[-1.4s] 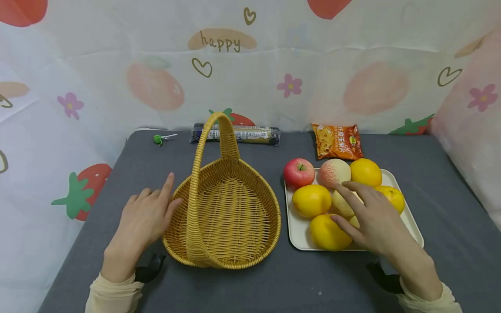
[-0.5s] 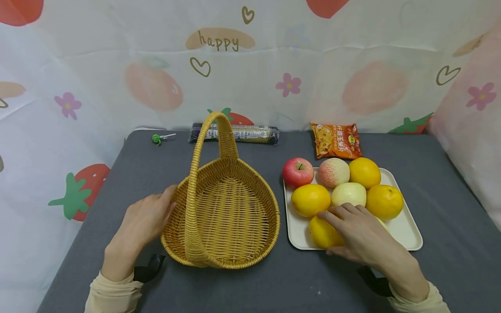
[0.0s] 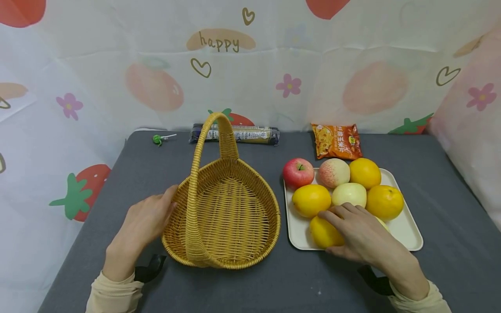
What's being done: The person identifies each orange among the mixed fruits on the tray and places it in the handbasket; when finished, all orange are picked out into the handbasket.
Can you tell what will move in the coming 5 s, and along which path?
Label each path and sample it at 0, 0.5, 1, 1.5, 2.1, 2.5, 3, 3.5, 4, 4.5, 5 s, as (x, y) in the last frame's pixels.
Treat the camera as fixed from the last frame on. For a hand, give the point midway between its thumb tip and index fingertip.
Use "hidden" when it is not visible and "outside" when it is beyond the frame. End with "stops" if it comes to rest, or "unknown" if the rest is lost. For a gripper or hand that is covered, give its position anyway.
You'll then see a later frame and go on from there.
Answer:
yellow orange: (329, 231) (330, 231) (328, 229) (324, 223) (314, 209) (300, 197) (269, 198) (252, 219) (250, 227) stops
right hand: (315, 228) (316, 229) (315, 226) (310, 219) (304, 207) (289, 197) (261, 199) (243, 218) (241, 225) stops

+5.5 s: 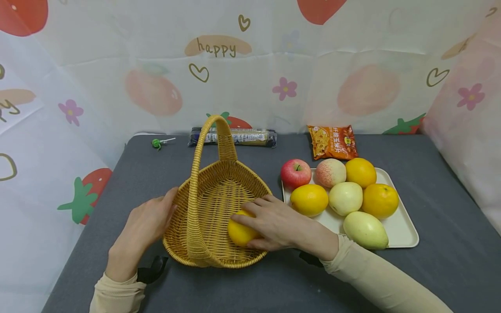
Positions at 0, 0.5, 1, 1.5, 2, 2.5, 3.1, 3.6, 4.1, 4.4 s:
yellow orange: (309, 200) (309, 200) (309, 200) (309, 200) (308, 199) (307, 201) (308, 201) (308, 202) (304, 199) (291, 188)
right hand: (237, 226) (238, 224) (248, 209) (274, 192) (287, 196) (290, 202) (293, 202) (296, 200) (292, 199) (280, 191)

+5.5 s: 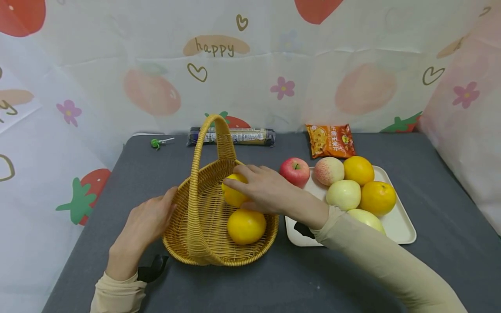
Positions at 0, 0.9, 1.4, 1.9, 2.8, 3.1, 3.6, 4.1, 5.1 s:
yellow orange: (239, 190) (241, 196) (242, 202) stops
right hand: (232, 192) (232, 195) (231, 201) (231, 202) (234, 200) (248, 194) (301, 181) (346, 179) (356, 193)

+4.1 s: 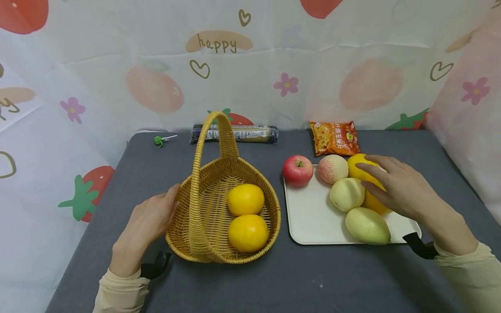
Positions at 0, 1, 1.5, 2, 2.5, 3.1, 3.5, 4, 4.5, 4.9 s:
yellow orange: (380, 198) (381, 195) (382, 195) (374, 174) (309, 167) (250, 186) (220, 205) (210, 224) (212, 237) (214, 238)
right hand: (350, 178) (360, 192) (362, 192) (356, 174) (296, 171) (242, 189) (213, 207) (205, 225) (206, 238) (205, 239)

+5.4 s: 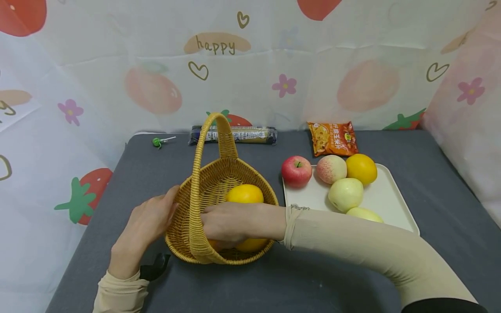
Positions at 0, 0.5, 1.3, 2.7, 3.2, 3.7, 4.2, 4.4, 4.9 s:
yellow orange: (361, 169) (361, 169) hidden (361, 169) (360, 170) (361, 170) (362, 170) (364, 164) (318, 143)
right hand: (204, 238) (212, 232) (262, 179) (341, 165) (340, 170) (343, 168) (345, 170) (347, 164) (306, 144)

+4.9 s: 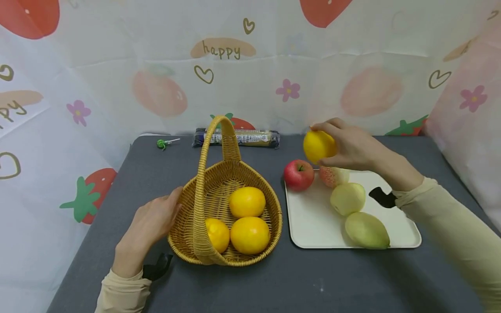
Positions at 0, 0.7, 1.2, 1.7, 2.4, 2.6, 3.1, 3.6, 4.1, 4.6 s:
yellow orange: (320, 147) (236, 172) (221, 183) (212, 195) (210, 195) (210, 195) (215, 189) (219, 187) stops
right hand: (308, 148) (229, 173) (213, 170) (211, 189) (211, 191) (212, 191) (219, 184) (218, 182) (220, 180) (222, 179)

